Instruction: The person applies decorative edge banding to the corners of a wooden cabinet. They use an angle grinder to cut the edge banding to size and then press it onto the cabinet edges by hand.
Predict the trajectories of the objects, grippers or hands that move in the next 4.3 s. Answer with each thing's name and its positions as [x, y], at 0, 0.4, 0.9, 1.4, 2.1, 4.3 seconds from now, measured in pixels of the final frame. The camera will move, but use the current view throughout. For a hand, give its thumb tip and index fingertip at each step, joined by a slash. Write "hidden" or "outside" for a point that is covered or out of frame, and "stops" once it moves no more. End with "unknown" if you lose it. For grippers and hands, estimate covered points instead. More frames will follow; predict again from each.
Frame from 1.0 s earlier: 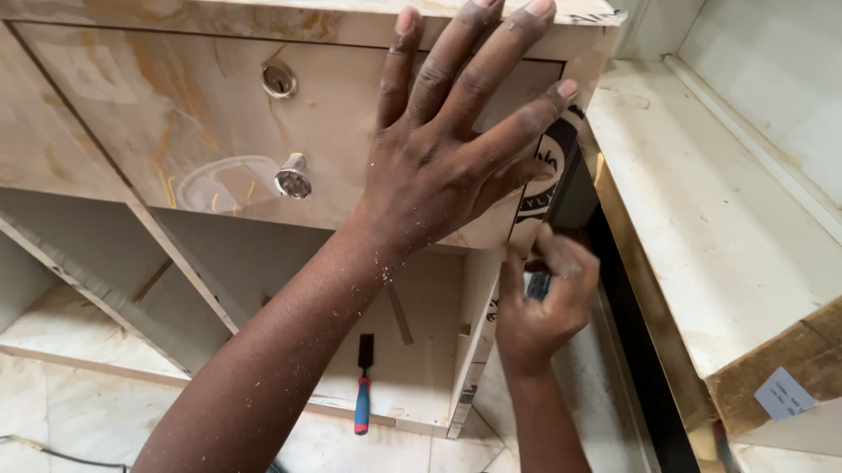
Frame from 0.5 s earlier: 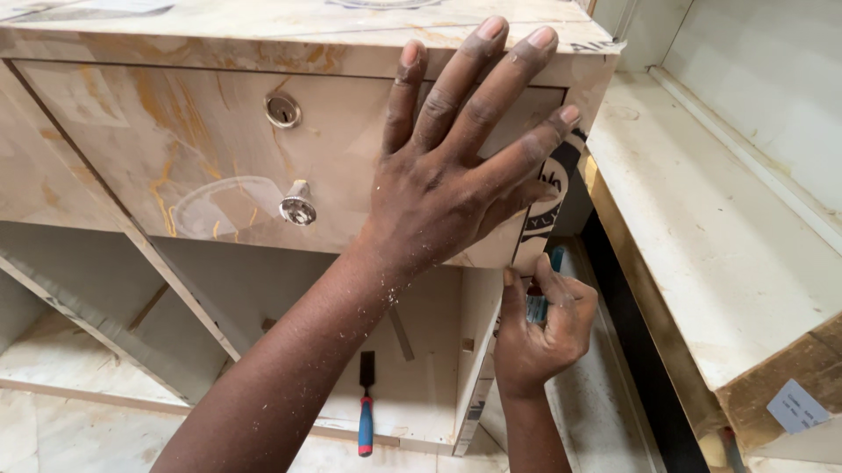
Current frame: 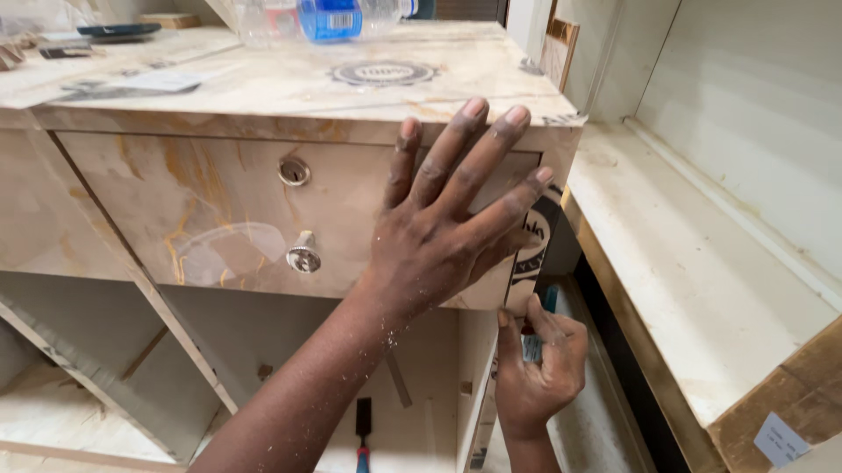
beige edge banding strip with black logo: [537, 234] [535, 233] [532, 254] [532, 264] [534, 252] hidden
left hand: [540, 242]/[545, 176] [539, 244]/[541, 182] [543, 237]/[565, 181] [538, 253]/[560, 191] [541, 289]/[573, 191] [514, 269]/[537, 247]
right hand: [502, 315]/[530, 299] [502, 317]/[531, 301] [502, 317]/[530, 301] [504, 318]/[529, 300] [504, 316]/[530, 306] [516, 331]/[525, 310]

